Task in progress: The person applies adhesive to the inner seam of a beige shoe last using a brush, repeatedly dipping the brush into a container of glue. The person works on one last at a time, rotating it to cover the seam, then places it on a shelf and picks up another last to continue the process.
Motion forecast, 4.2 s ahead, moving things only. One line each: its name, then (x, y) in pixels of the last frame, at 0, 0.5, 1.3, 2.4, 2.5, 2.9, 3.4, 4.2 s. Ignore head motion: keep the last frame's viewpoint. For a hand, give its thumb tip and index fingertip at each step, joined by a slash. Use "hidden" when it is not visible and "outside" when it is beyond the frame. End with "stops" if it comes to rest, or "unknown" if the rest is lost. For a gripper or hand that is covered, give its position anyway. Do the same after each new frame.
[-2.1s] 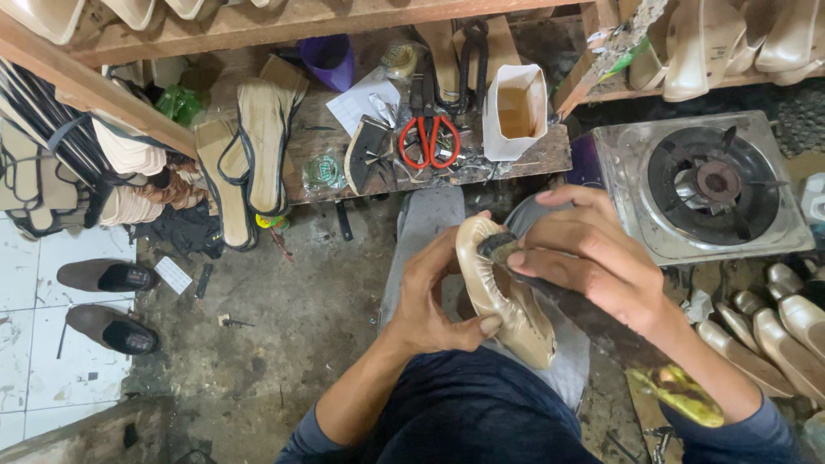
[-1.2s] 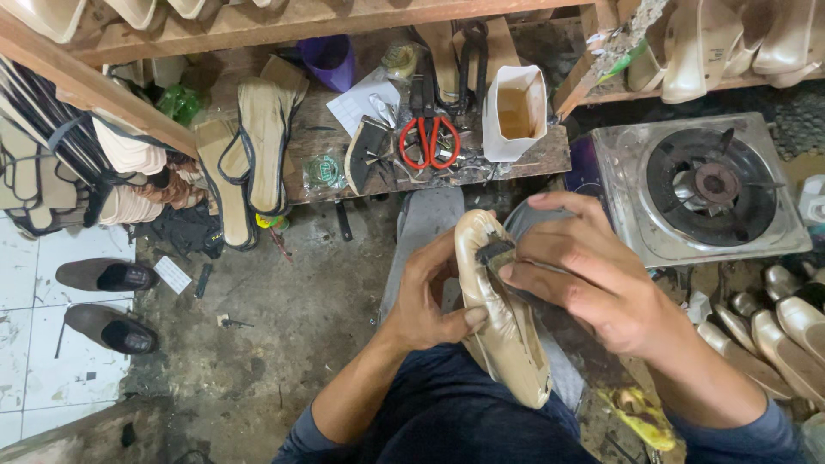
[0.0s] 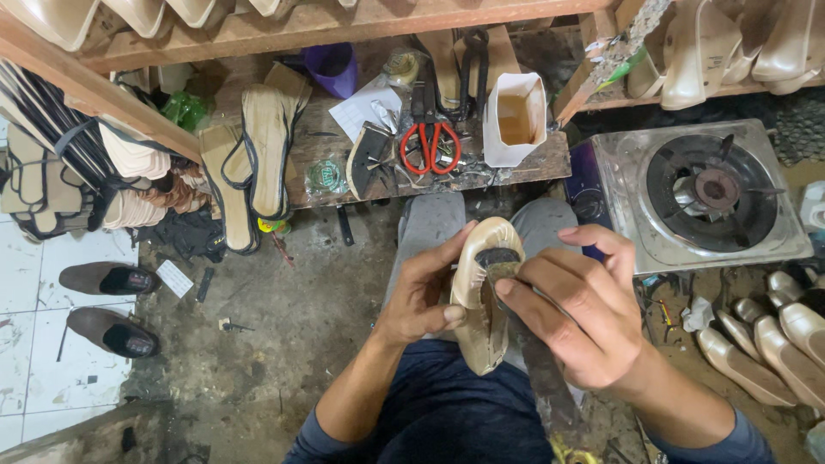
beige shoe on a last: (485, 295) (484, 294) (457, 304) (446, 296) (457, 292) (472, 289) (471, 302) (470, 316)
glue brush with yellow-tipped handle: (539, 358) (537, 357) (670, 316) (560, 106) (558, 120) (589, 267) (627, 252) (582, 315)
left hand: (457, 317)/(471, 228) (459, 314)/(472, 227) (408, 296)/(474, 228) (390, 256)/(431, 240) (402, 256)/(434, 223) (438, 268)/(445, 206) (436, 287)/(452, 215) (437, 274)/(462, 213)
right hand: (514, 311)/(509, 281) (514, 307)/(511, 276) (571, 278)/(589, 253) (547, 136)/(567, 129) (545, 146)/(557, 138) (512, 242)/(524, 219) (524, 247)/(532, 223) (512, 280)/(514, 238)

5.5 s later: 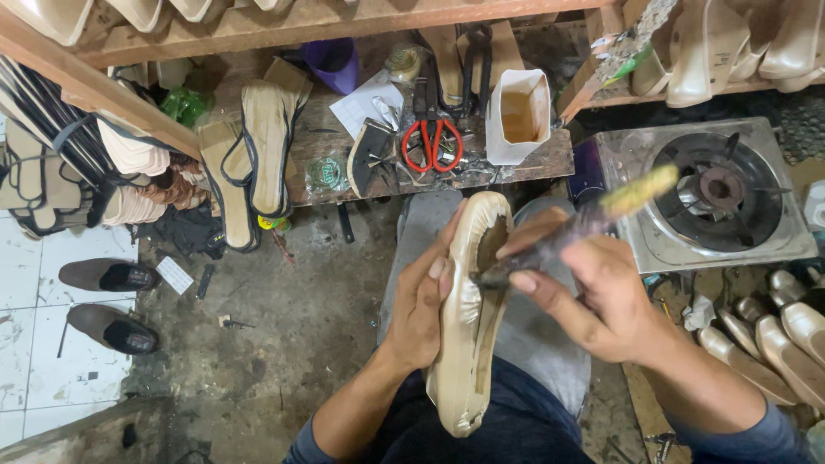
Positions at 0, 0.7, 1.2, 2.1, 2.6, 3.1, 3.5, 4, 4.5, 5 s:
beige shoe on a last: (470, 313) (471, 310) (470, 307) (470, 307) (468, 306) (464, 306) (442, 298) (443, 303) (438, 296) (460, 296)
glue brush with yellow-tipped handle: (577, 228) (600, 168) (591, 174) (588, 165) (648, 196) (594, 293) (745, 233) (567, 94) (549, 94) (578, 252)
left hand: (434, 266)/(464, 209) (444, 279)/(467, 217) (446, 282)/(467, 221) (438, 294)/(460, 229) (435, 290)/(457, 226) (427, 291)/(452, 224) (391, 240)/(462, 219) (384, 248)/(452, 225) (402, 275)/(429, 236) (440, 283)/(442, 233)
right hand: (514, 284)/(509, 258) (544, 229)/(540, 211) (543, 229)/(538, 214) (551, 215)/(544, 204) (551, 235)/(553, 210) (534, 259)/(530, 241) (688, 255)/(689, 235) (537, 121)/(543, 108) (538, 121)/(553, 112) (510, 237)/(520, 213)

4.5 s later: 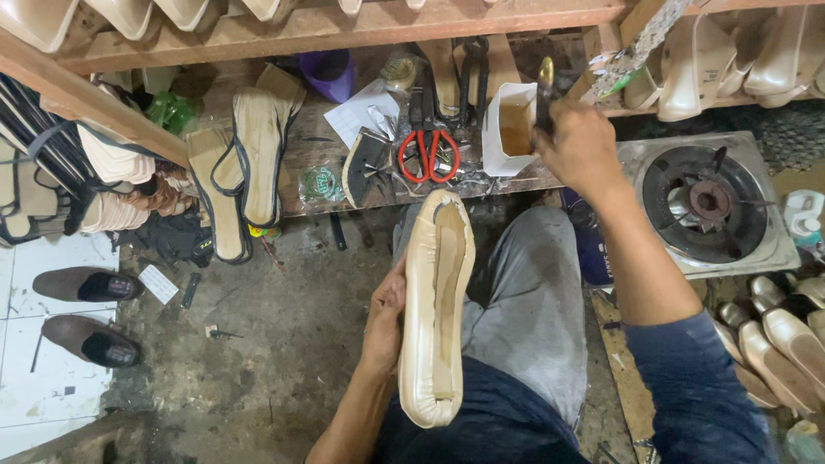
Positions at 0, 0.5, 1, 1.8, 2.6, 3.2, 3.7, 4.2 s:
beige shoe on a last: (434, 309) (457, 309) (463, 324) (463, 327) (462, 319) (461, 309) (429, 274) (440, 255)
glue brush with yellow-tipped handle: (543, 106) (579, 270) (613, 260) (590, 315) (570, 355) (541, 403) (542, 103) (551, 116)
left hand: (399, 289)/(424, 248) (437, 297)/(438, 245) (444, 323)/(446, 259) (441, 307)/(449, 252) (433, 281)/(451, 239) (426, 272)/(446, 248) (378, 266)/(444, 252) (397, 263)/(437, 240)
right hand: (532, 132)/(547, 124) (510, 253)/(521, 230) (533, 261)/(542, 238) (529, 272)/(525, 255) (511, 314)/(496, 272) (511, 362)/(490, 334) (519, 127)/(529, 114) (540, 144)/(550, 130)

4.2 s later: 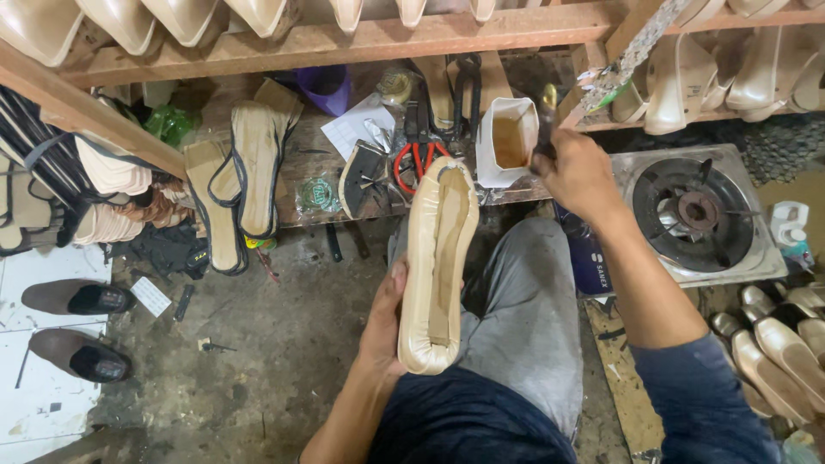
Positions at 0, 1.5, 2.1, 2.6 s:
beige shoe on a last: (437, 266) (473, 268) (472, 262) (467, 257)
glue brush with yellow-tipped handle: (544, 129) (578, 244) (585, 266) (577, 331)
left hand: (395, 273)/(434, 251) (440, 278)/(457, 239) (438, 277)/(454, 233) (433, 269)/(445, 227)
right hand: (534, 156)/(543, 143) (509, 254)/(514, 232) (517, 270)/(518, 244) (520, 319)/(511, 295)

